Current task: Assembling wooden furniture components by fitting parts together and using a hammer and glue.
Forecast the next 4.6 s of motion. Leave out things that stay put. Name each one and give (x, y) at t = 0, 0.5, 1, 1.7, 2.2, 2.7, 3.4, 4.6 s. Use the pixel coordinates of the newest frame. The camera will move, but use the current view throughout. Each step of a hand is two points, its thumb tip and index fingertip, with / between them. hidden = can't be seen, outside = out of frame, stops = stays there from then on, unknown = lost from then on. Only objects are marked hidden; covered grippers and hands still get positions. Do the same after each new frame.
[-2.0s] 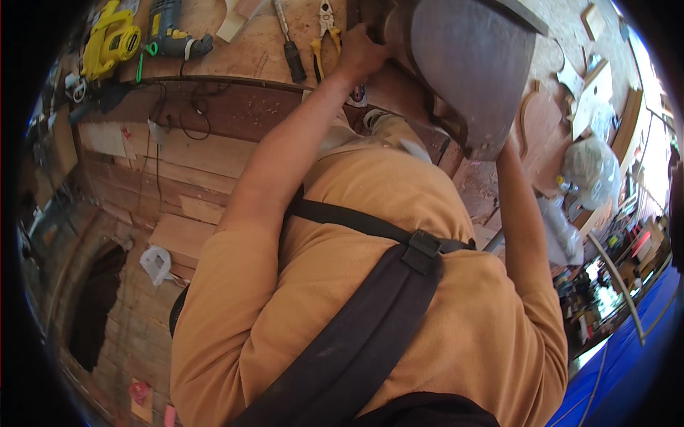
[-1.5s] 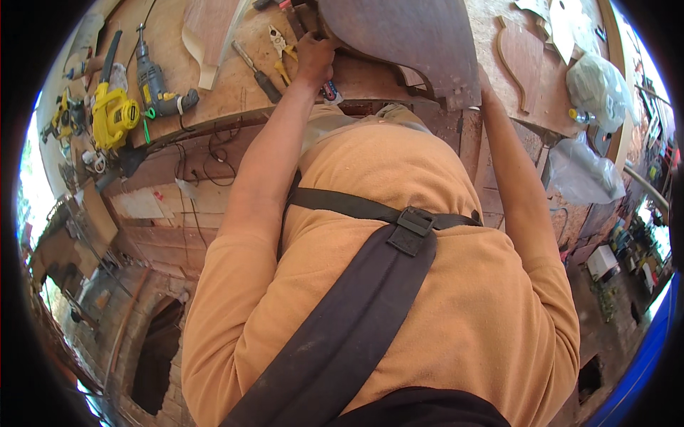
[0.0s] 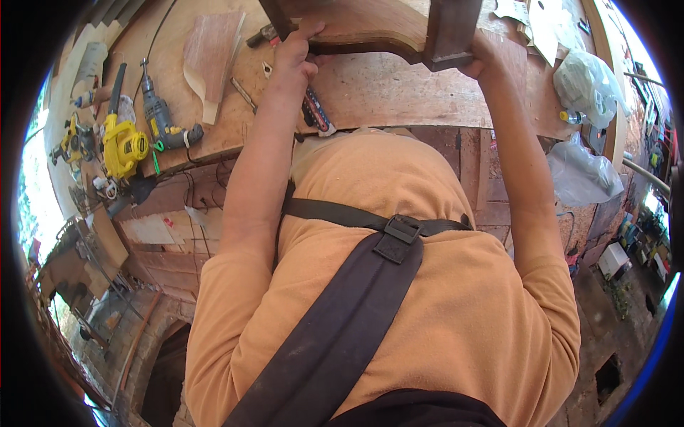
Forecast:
dark wooden shelf frame: (401, 23) outside (382, 10) (376, 1) outside outside outside outside
curved plywood panel: (369, 21) (364, 11) (369, 18) (362, 16) stops
left hand: (312, 27)/(320, 22) (318, 12)/(316, 18) (316, 22)/(319, 26) (316, 18)/(314, 23) (316, 16)/(314, 20) (312, 15)/(309, 19) (308, 14)/(306, 19) (316, 16)/(315, 20)
right hand: (452, 16)/(434, 21) (420, 37)/outside (422, 54)/(471, 15) (417, 53)/(471, 10) (428, 43)/(489, 12) (492, 396)/(444, 410) (549, 353)/(548, 361) outside

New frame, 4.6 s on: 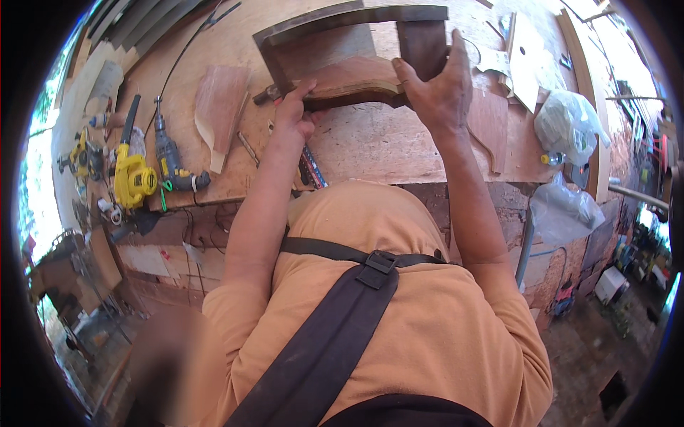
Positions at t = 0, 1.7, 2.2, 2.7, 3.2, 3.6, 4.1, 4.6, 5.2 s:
dark wooden shelf frame: (361, 51) (377, 76) (379, 56) stops
curved plywood panel: (353, 77) (341, 97) (354, 75) (351, 70) (352, 69) (362, 68) (364, 57) (333, 43) (274, 72)
left hand: (315, 80)/(314, 83) (308, 80)/(310, 89) (317, 66)/(316, 83) (317, 60)/(315, 81) (317, 61)/(317, 73) (334, 59)/(335, 68) (342, 54)/(333, 63) (276, 46)/(285, 38) (256, 92)/(256, 73)
right hand: (403, 62)/(457, 32) (443, 66)/(426, 71) (450, 39)/(434, 43) (447, 29)/(432, 36) (453, 17)/(469, 6) (435, 14)/(447, 4) (438, 15)/(442, 5) (440, 14)/(442, 6) (443, 26)/(446, 15)

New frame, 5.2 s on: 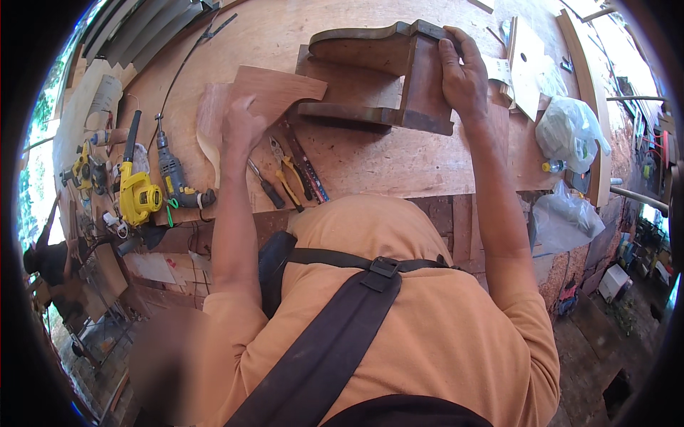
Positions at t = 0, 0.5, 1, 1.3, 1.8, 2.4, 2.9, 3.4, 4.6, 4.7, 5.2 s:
dark wooden shelf frame: (379, 77) (389, 80) (402, 75) (400, 71) (397, 67) (389, 87) (397, 126) (397, 142) (397, 97) (410, 108) (404, 114)
left hand: (256, 112)/(254, 92) (394, 96)/(399, 106) (399, 54)/(393, 65) (433, 61)/(429, 61) (427, 59)/(428, 54) (381, 108)/(388, 109) (330, 125)/(357, 151) (318, 110)/(345, 144) (415, 109)/(408, 127) (371, 120)/(364, 125) (307, 182)/(278, 159)
right hand: (442, 42)/(445, 29) (441, 58)/(446, 41) (439, 37)/(442, 23) (436, 33)/(438, 22) (434, 30)/(436, 19) (446, 62)/(453, 50) (436, 104)/(453, 82) (439, 139)/(458, 121) (461, 57)/(459, 44) (464, 60)/(474, 42) (430, 79)/(468, 38)

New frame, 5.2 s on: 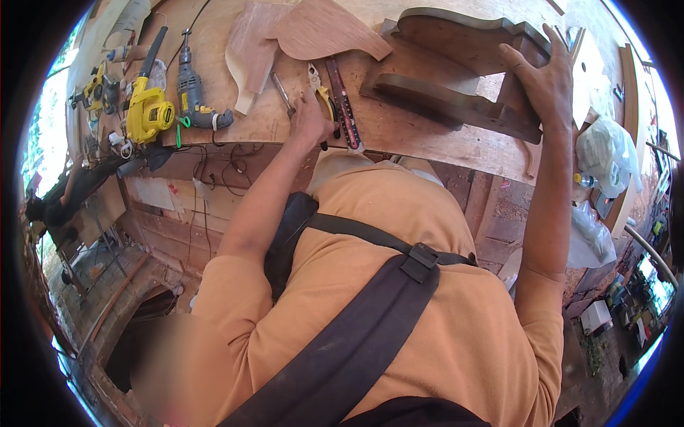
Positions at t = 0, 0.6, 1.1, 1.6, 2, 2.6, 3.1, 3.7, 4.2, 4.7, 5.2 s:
dark wooden shelf frame: (465, 73) (478, 73) (478, 74) (472, 70) (474, 73) (476, 73) (475, 72) (480, 73) (482, 66) (487, 66) (490, 68)
claw hammer: (340, 96) (340, 115) (337, 120) (309, 94) (329, 101) (435, 75) (400, 71) (412, 65) (435, 84) (433, 82) (419, 86)
left hand: (337, 121)/(310, 92) (351, 101)/(330, 80) (339, 94)/(325, 75) (320, 98)/(317, 96) (333, 126)/(342, 117) (428, 96)/(410, 94) (381, 101)/(387, 97) (396, 73)/(401, 65) (400, 79)/(424, 74) (400, 85)/(419, 79) (391, 86)/(410, 79)
right hand: (502, 47)/(546, 25) (506, 40)/(529, 16) (506, 28)/(534, 16) (505, 26)/(537, 16) (503, 28)/(535, 19) (504, 30)/(532, 23) (507, 33)/(535, 25) (507, 33)/(533, 31) (510, 31)/(534, 33) (509, 33)/(534, 36) (539, 46)/(546, 53)

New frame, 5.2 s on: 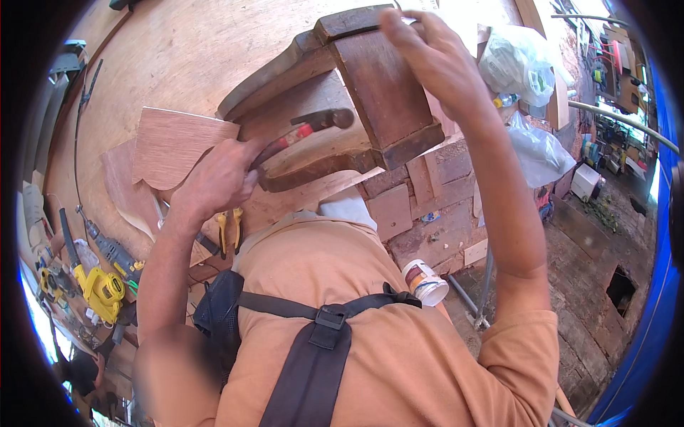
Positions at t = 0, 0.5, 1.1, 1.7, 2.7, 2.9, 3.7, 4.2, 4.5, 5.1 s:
dark wooden shelf frame: (331, 98) (323, 103) (324, 98) (317, 97) (333, 123) (331, 113) (321, 97) stops
claw hammer: (283, 142) (256, 140) (239, 143) (172, 198) (170, 211) (170, 208) (168, 208) (169, 208) (169, 201) (176, 201)
left hand: (255, 171)/(269, 146) (254, 153)/(239, 146) (228, 156)/(224, 144) (192, 210)/(185, 217) (184, 209)/(174, 218) (183, 209)/(174, 218) (168, 200)/(149, 197) (175, 212)/(158, 210) (193, 217)/(176, 210) (210, 216)/(190, 207)
right hand: (376, 32)/(396, 22) (405, 76)/(399, 98) (400, 71)/(393, 92) (394, 66)/(390, 80) (430, 115)/(416, 136) (427, 98)/(409, 115) (387, 147)/(400, 106) (407, 152)/(412, 99) (427, 149)/(452, 91) (383, 92)/(411, 36)

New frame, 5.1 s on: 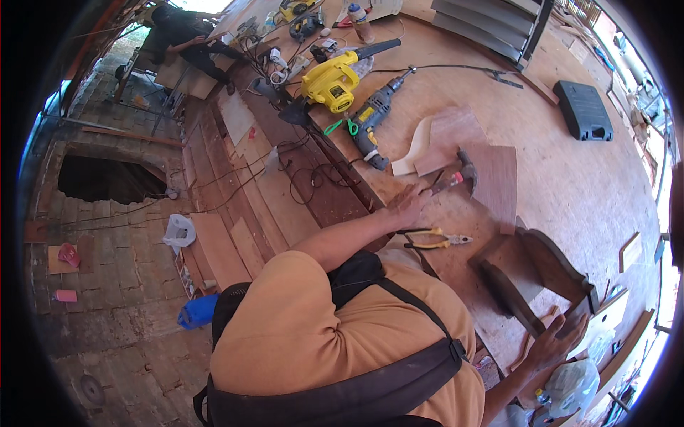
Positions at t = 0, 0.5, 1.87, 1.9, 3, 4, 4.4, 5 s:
glue bottle with blue cap: (361, 25) (361, 25) (359, 29) (357, 26) (524, 254) (557, 266) (593, 240) (621, 192)
left hand: (422, 212)/(429, 193) (426, 187)/(431, 173) (368, 24)/(350, 13) (367, 22)/(349, 12) (515, 282)/(542, 232) (556, 292)/(577, 212) (591, 275)/(624, 209) (630, 225)/(640, 185)
right hand: (563, 317)/(586, 315) (562, 327)/(585, 328) (550, 326)/(577, 328) (550, 325)/(577, 327) (494, 261)/(532, 244) (576, 286)/(567, 249) (536, 325)/(541, 306) (556, 314)/(561, 304)

